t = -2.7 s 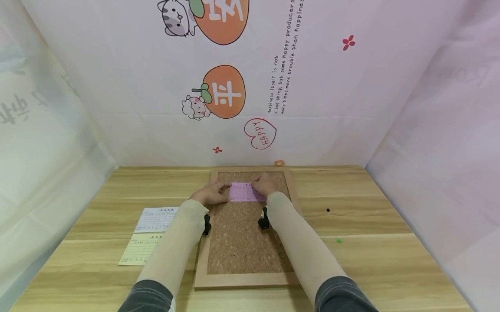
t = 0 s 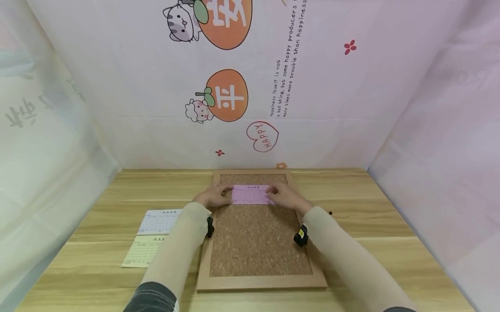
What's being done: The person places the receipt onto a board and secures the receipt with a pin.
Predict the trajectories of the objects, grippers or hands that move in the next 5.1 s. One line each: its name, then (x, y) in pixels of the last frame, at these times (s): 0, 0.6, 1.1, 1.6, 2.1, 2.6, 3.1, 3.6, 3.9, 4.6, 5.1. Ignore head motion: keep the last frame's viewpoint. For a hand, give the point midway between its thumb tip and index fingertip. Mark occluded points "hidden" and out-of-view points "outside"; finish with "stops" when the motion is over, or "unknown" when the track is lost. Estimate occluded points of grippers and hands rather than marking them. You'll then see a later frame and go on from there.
left hand: (238, 194) (238, 193) (238, 194) (238, 193) (238, 193) (238, 193) (236, 193) (232, 194) (223, 196) (201, 202) (187, 204)
right hand: (272, 193) (284, 201) (294, 206) (300, 207) stops

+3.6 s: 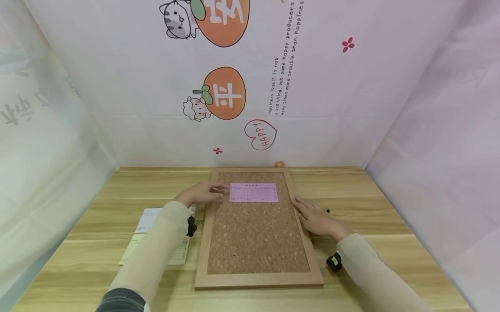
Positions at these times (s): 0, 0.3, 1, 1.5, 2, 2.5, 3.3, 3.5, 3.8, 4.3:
white paper receipt: (150, 219) (150, 219) (150, 219) (150, 219) (150, 219) (150, 219) (150, 219) (150, 219) (150, 219) (167, 219)
left hand: (230, 192) (221, 194) (198, 201) (184, 203) (170, 205) (161, 211) (156, 213) (155, 213) stops

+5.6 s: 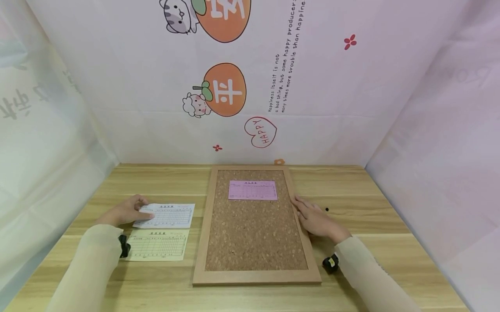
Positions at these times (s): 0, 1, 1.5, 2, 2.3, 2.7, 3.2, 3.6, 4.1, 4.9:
white paper receipt: (165, 216) (166, 215) (165, 213) (166, 209) (167, 207) (168, 203) (168, 197) (169, 195) (173, 191) (189, 193)
left hand: (155, 212) (151, 208) (150, 204) (150, 202) (151, 198) (152, 193) (152, 188) (151, 186) (154, 183) (171, 186)

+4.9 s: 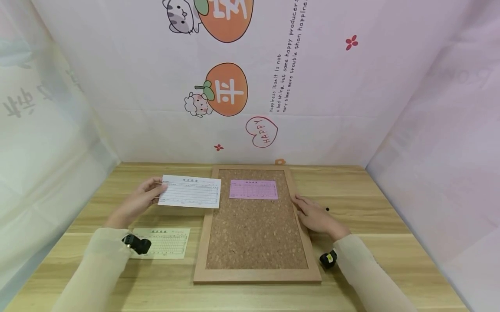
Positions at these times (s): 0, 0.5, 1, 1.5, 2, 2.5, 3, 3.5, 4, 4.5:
white paper receipt: (190, 192) (202, 195) (214, 199) (222, 200) (229, 203) (234, 204) (238, 205) (244, 206) (251, 210) (253, 212)
left hand: (172, 185) (185, 186) (196, 189) (204, 192) (212, 193) (217, 193) (220, 195) (224, 201) (231, 207) (234, 209)

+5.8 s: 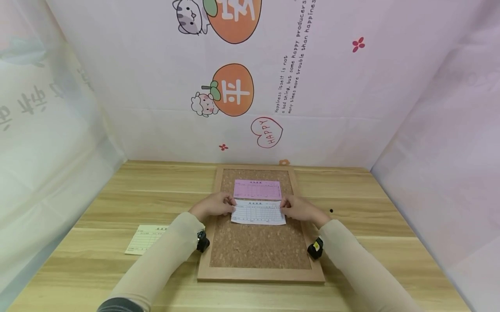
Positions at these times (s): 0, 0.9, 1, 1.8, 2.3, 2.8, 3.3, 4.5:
right hand: (286, 210) (286, 210) (286, 210) (287, 210) (286, 210) (287, 210) (286, 209) (310, 200)

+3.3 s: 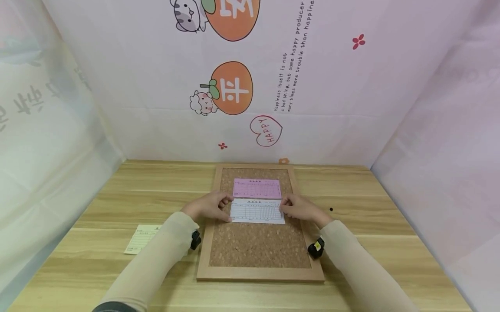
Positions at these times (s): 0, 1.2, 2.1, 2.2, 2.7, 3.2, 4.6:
right hand: (286, 208) (310, 199) (333, 204) (335, 204) stops

